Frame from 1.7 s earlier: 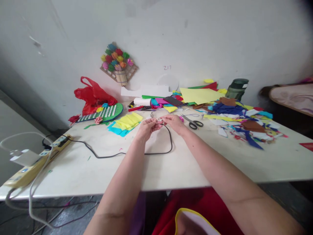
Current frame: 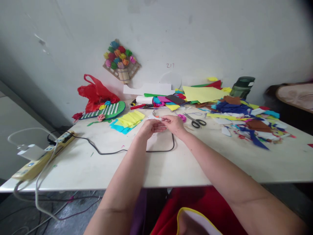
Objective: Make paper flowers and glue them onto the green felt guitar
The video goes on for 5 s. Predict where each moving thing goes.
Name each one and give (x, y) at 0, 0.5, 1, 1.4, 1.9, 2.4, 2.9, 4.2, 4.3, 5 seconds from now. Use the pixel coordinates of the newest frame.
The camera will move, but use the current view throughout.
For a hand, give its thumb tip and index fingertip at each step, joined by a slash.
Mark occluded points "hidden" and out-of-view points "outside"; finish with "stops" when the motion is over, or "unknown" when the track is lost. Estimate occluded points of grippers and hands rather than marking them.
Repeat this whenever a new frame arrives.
left hand: (160, 122)/(163, 123) (161, 121)/(162, 121) (160, 119)/(160, 121) (159, 122)/(159, 123) (159, 122)/(162, 123) (158, 115)/(158, 121) (156, 116)/(156, 118) (159, 115)/(161, 120) (161, 115)/(164, 121) (162, 116)/(161, 120)
right hand: (162, 122)/(160, 118) (163, 120)/(161, 120) (161, 121)/(159, 115) (161, 121)/(157, 118) (161, 121)/(162, 123) (161, 120)/(161, 121) (162, 118)/(163, 119) (164, 115)/(164, 117) (163, 116)/(163, 119) (164, 119)/(158, 118)

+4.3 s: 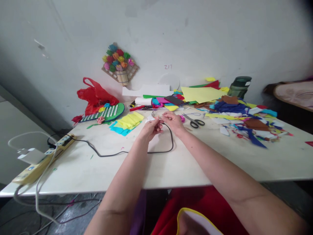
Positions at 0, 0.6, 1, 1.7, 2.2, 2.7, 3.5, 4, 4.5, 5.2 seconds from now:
left hand: (160, 116)/(162, 122) (161, 117)/(160, 121) (158, 115)/(157, 122) (154, 114)/(151, 119) (155, 111)/(153, 122) (165, 117)/(165, 121) (151, 118)/(150, 121) (137, 114)/(138, 117) (147, 122)/(144, 122) (143, 130)/(144, 125)
right hand: (161, 117)/(162, 120) (162, 120)/(157, 119) (165, 117)/(161, 119) (170, 115)/(167, 119) (170, 117)/(168, 120) (168, 120)/(167, 124) (167, 121)/(166, 121) (169, 118)/(168, 122) unknown

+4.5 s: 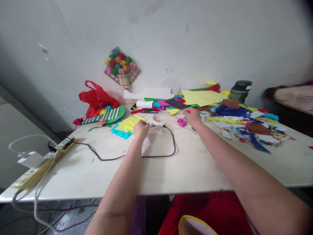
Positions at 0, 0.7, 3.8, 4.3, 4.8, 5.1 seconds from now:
left hand: (148, 125)/(146, 125) (145, 133)/(145, 128) (103, 128)/(104, 128) (106, 125)/(104, 127) (110, 117)/(108, 119) (114, 117)/(112, 118)

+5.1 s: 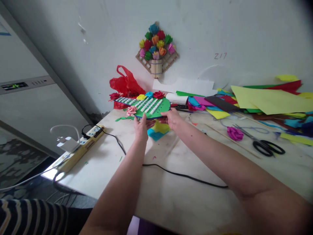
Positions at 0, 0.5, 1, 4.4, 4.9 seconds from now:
green felt guitar with paper flowers: (147, 105) (149, 101) (148, 98) (156, 117) (156, 117)
left hand: (147, 112)/(143, 111) (154, 114)/(145, 109) (153, 114)/(144, 108) unknown
right hand: (161, 113)/(165, 108) (164, 115)/(170, 109) (165, 115)/(172, 109) unknown

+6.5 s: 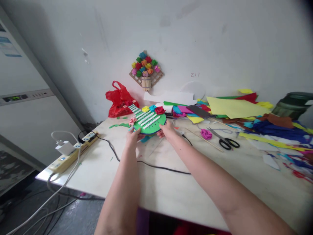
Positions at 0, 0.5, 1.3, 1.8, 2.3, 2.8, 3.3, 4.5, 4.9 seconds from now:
white hot glue gun: (173, 130) (173, 130) (173, 130) (173, 130) (173, 130) (173, 130) (173, 128) (205, 117) (196, 124)
green felt guitar with paper flowers: (146, 119) (160, 114) (163, 114) (161, 111) (158, 109) (157, 110) (152, 111) (155, 114) (157, 114)
left hand: (143, 127)/(140, 126) (156, 127)/(149, 121) (161, 127)/(155, 123) (166, 130)/(153, 120) (163, 128)/(152, 121) (160, 128)/(149, 119) (155, 127)/(144, 118) (157, 128)/(147, 119) (157, 129)/(149, 120)
right hand: (159, 125)/(161, 122) (178, 125)/(179, 119) (181, 126)/(183, 119) (178, 126)/(181, 120) (172, 125)/(175, 119) (181, 119)/(178, 121) (180, 130)/(179, 127) (200, 125)/(200, 123) (194, 132)/(196, 135)

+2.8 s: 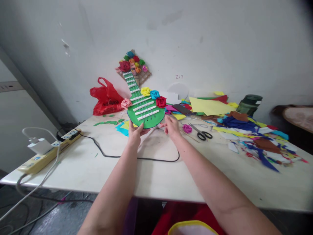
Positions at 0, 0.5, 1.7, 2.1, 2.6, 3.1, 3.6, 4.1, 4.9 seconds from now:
white hot glue gun: (159, 127) (159, 125) (186, 115) (179, 121) stops
green felt guitar with paper flowers: (144, 108) (139, 109) (143, 112) (145, 113) stops
right hand: (165, 115)/(163, 117) (164, 126)/(164, 123) (181, 121)/(181, 120) (176, 127)/(178, 130) stops

